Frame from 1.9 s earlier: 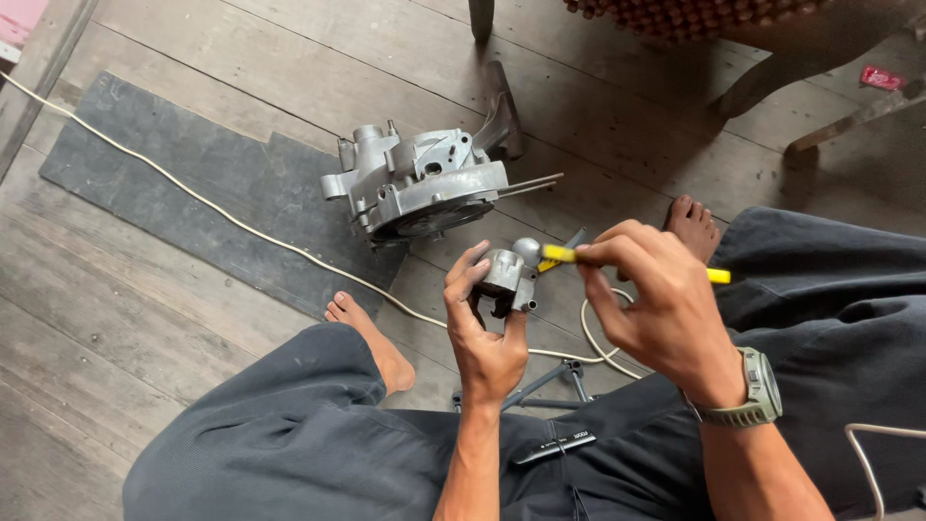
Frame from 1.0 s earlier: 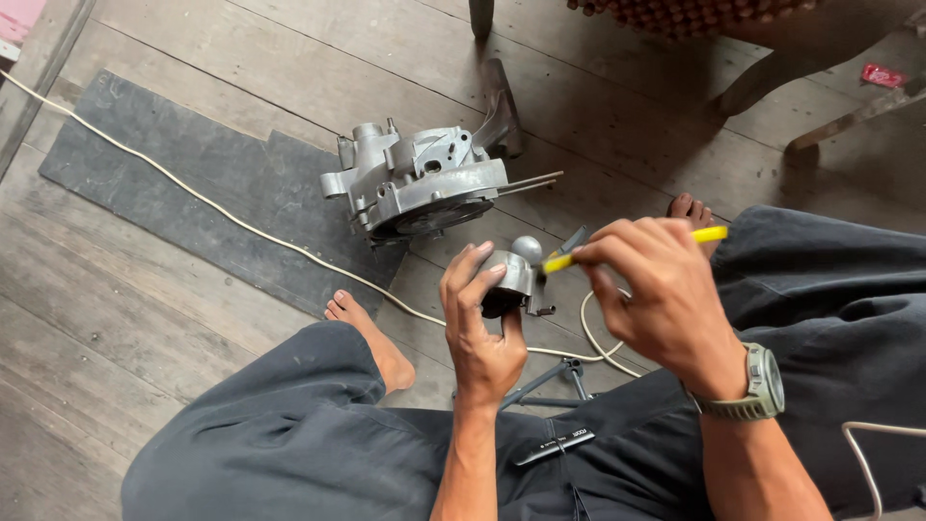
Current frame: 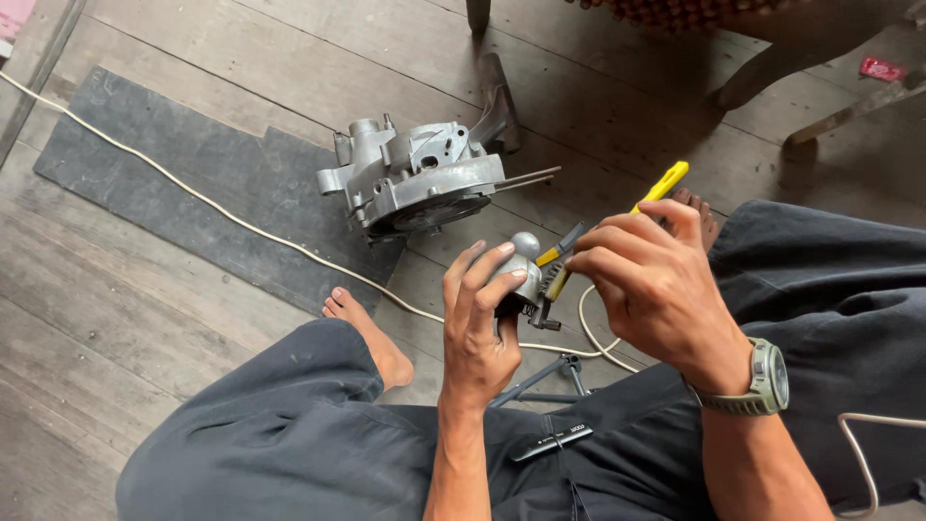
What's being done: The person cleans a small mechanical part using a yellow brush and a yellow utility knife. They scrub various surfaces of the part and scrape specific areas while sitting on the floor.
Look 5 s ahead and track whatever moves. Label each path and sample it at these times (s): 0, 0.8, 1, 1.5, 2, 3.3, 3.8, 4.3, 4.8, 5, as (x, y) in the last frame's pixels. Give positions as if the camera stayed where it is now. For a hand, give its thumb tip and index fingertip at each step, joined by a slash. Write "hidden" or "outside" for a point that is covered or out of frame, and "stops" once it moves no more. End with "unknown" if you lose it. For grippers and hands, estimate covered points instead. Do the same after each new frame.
small metal gear selector part: (519, 287) (520, 291) (521, 292) (520, 290) (519, 291) (511, 289) (516, 285) (517, 300) stops
yellow wire brush: (613, 232) (592, 249) (605, 231) (587, 256) (591, 247) (577, 285) (582, 276) (600, 255) (611, 246) (622, 239)
left hand: (498, 299)/(520, 275) (497, 303)/(525, 276) (496, 305)/(524, 277) (496, 302)/(523, 276) (494, 306)/(524, 276) (528, 306)/(495, 253) (547, 312)/(490, 246) (537, 309)/(502, 271) (553, 315)/(506, 278) (550, 313)/(501, 278)
right hand: (596, 257)/(572, 272) (587, 276)/(561, 298) (600, 260)/(569, 271) (569, 288)/(558, 306) (579, 277)/(563, 291) (567, 276)/(556, 263) (575, 270)/(564, 254) (584, 262)/(575, 256) (587, 272)/(571, 270) (595, 263)/(581, 256)

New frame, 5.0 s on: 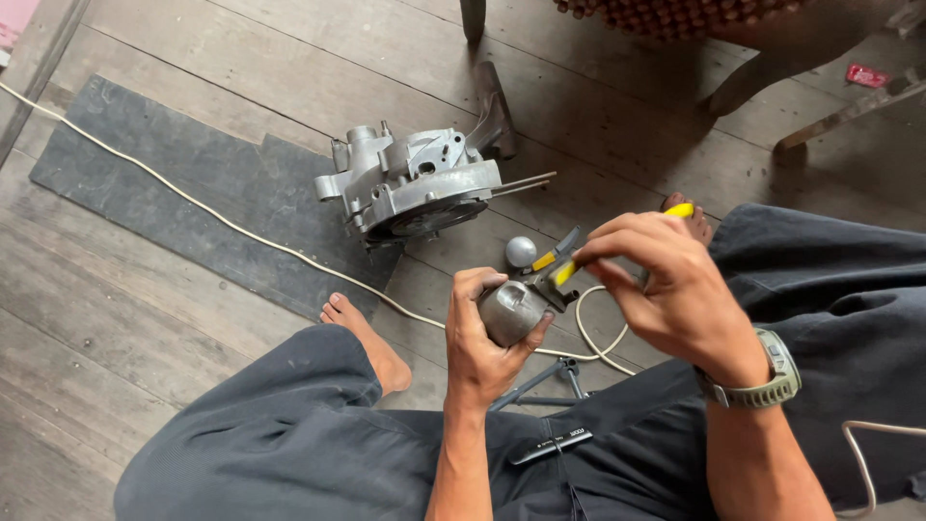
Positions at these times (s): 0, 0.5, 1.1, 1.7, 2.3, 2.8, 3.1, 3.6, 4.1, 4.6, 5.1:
small metal gear selector part: (517, 308) (519, 300) (511, 274) (509, 272) (507, 279) (508, 278) (506, 280) (488, 275) (474, 268) (495, 275) (496, 286)
yellow wire brush: (619, 243) (626, 239) (627, 230) (553, 267) (588, 274) (595, 287) (583, 295) (714, 224) (628, 231) (619, 246) (608, 263)
yellow and gray utility knife: (554, 253) (554, 253) (554, 253) (554, 253) (554, 253) (554, 253) (554, 253) (554, 253) (554, 253) (554, 253) (573, 260)
left hand: (549, 316)/(501, 281) (549, 307)/(514, 274) (537, 301)/(500, 265) (485, 285)/(493, 243) (448, 280)/(494, 245) (453, 269)/(508, 242) (456, 259)/(507, 241) (440, 257)/(484, 241) (440, 256)/(466, 238) (467, 259)/(493, 245) (472, 279)/(492, 250)
right hand: (593, 267)/(579, 260) (585, 263)/(573, 256) (606, 231)/(598, 207) (559, 254)/(546, 258) (516, 314)/(542, 276) (517, 317)/(558, 298) (517, 321)/(556, 299) (587, 221)/(610, 216) (596, 254)/(608, 250) (571, 267)/(583, 241) (550, 278)/(545, 270)

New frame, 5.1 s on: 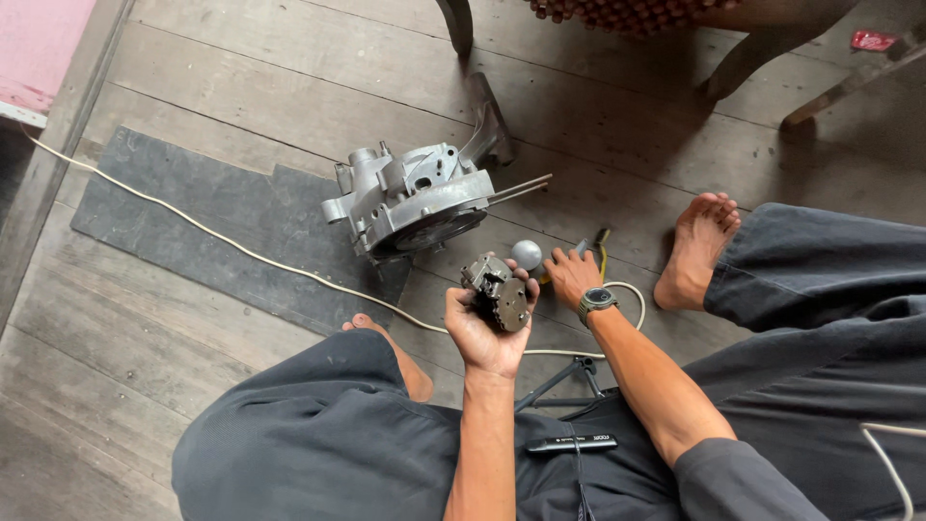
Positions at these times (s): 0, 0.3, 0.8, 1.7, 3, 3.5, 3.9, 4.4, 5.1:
yellow and gray utility knife: (567, 260) (563, 254) hidden (510, 359) (516, 294) (522, 272) (546, 246) (543, 256) (527, 263)
left hand: (472, 288)/(489, 257) (474, 282)/(485, 255) (466, 277)/(489, 251) (467, 277)/(510, 249) (445, 290)/(484, 264) (448, 296)/(498, 276) (455, 290)/(515, 281) stops
right hand: (559, 277)/(553, 270) (560, 251)/(570, 242) (514, 295)/(527, 254) (508, 335)/(523, 271) (573, 293)/(566, 261) (585, 292)/(584, 264) (606, 262)/(650, 239) (591, 273)/(615, 248) (580, 278)/(605, 254)

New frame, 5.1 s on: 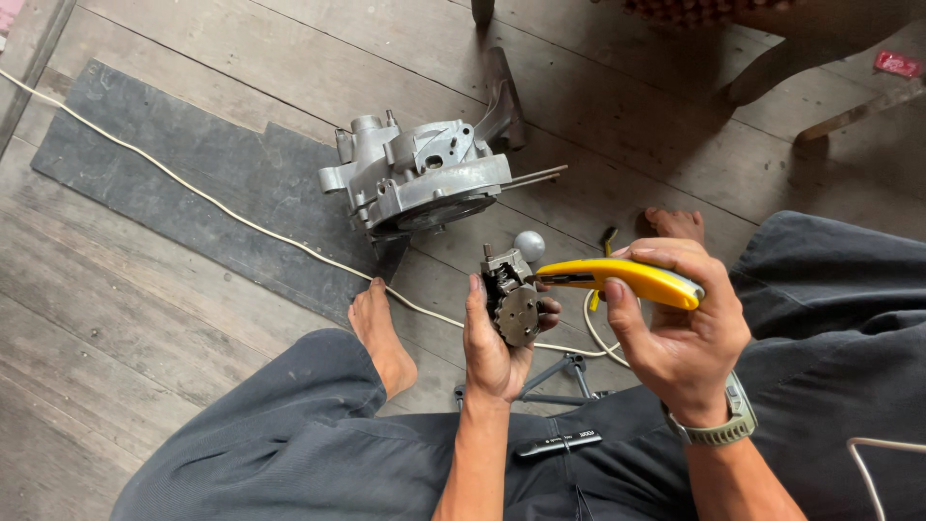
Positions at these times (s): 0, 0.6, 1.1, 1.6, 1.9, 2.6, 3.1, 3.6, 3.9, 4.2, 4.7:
yellow and gray utility knife: (618, 276) (609, 292) (607, 297) (616, 294) (614, 291) (616, 284) (596, 295) (593, 295) (606, 299) (603, 303) (623, 303)
left hand: (471, 278)/(528, 275) (473, 280)/(528, 277) (473, 280)/(527, 279) (471, 290)/(502, 278) (472, 287)/(513, 273) (468, 291)/(502, 273) (463, 293)/(494, 274) (465, 288)/(506, 273) (469, 287)/(511, 277) (471, 288)/(502, 278) (474, 289)/(522, 279)
right hand: (612, 282)/(643, 259) (601, 304)/(624, 280) (616, 310)/(639, 281) (621, 298)/(648, 271) (615, 306)/(663, 248) (611, 298)/(711, 265) (607, 316)/(675, 271) (615, 312)/(659, 268) (616, 318)/(667, 261) (600, 331)/(643, 267) (600, 312)/(670, 291)

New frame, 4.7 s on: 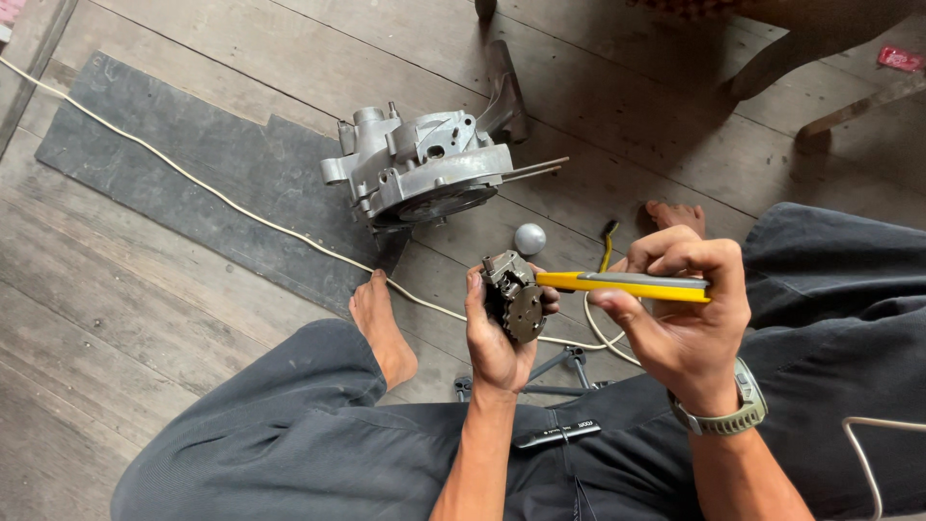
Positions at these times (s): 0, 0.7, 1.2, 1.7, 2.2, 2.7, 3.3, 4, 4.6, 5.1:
small metal gear selector part: (514, 298) (519, 299) (512, 297) (512, 298) (513, 298) (506, 299) (512, 299) (510, 299) (486, 295) (482, 292)
yellow and gray utility knife: (622, 285) (618, 292) (600, 300) (599, 300) (644, 270) (615, 284) (612, 288) (623, 270) (626, 202) (564, 260)
left hand: (474, 276)/(522, 267) (480, 273)/(539, 270) (478, 273)/(531, 271) (476, 273)/(526, 276) (478, 273)/(530, 269) (471, 271)/(522, 273) (472, 271)/(529, 274) (471, 273)/(529, 272) (447, 269)/(496, 267) (444, 267)/(491, 266)
right hand: (599, 295)/(669, 273) (605, 305)/(638, 285) (589, 307)/(599, 285) (585, 306)/(599, 285) (629, 284)/(671, 253) (605, 295)/(626, 264) (599, 304)/(611, 274) (617, 281)/(635, 252) (617, 200)/(629, 197) (568, 262)/(580, 263)

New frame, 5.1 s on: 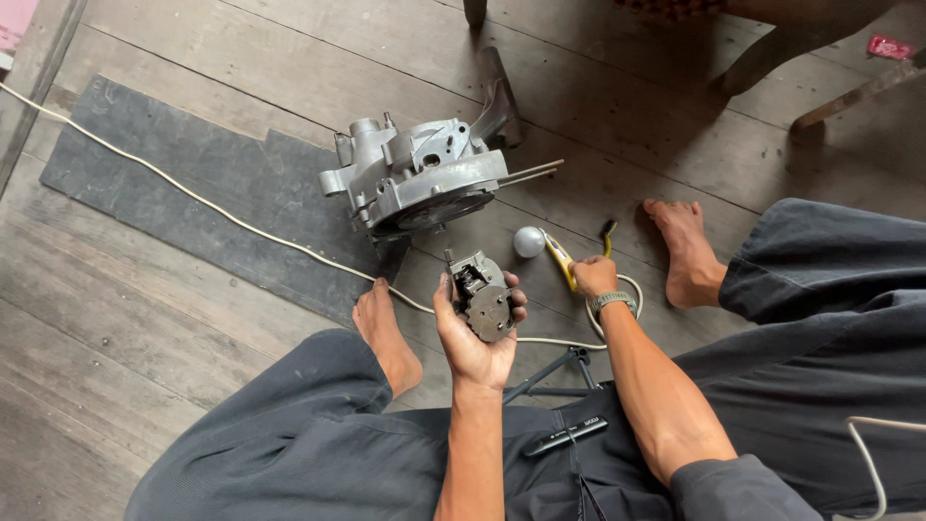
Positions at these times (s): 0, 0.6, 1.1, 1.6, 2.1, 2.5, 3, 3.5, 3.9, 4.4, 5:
small metal gear selector part: (482, 297) (492, 301) (498, 303) (503, 308) (502, 305) (502, 305) (509, 306) (501, 308) stops
yellow wire brush: (606, 252) (602, 259) (622, 183) hidden hidden hidden hidden hidden hidden hidden hidden
yellow and gray utility knife: (561, 262) (550, 281) stops
left hand: (443, 273)/(490, 271) (452, 273)/(501, 272) (459, 272)/(507, 272) (465, 276)/(520, 278) (465, 277)/(515, 269) (467, 279)/(494, 277) (475, 281)/(499, 274) stops
right hand: (568, 263)/(581, 263) (597, 261)/(615, 267) (615, 185)/(626, 183) (572, 239)/(581, 212) (557, 267)/(570, 255) (558, 264)/(572, 257) (543, 283)/(550, 274) (559, 267)/(568, 259) (565, 264)/(574, 258) (542, 287)/(548, 281) (556, 272)/(565, 265)

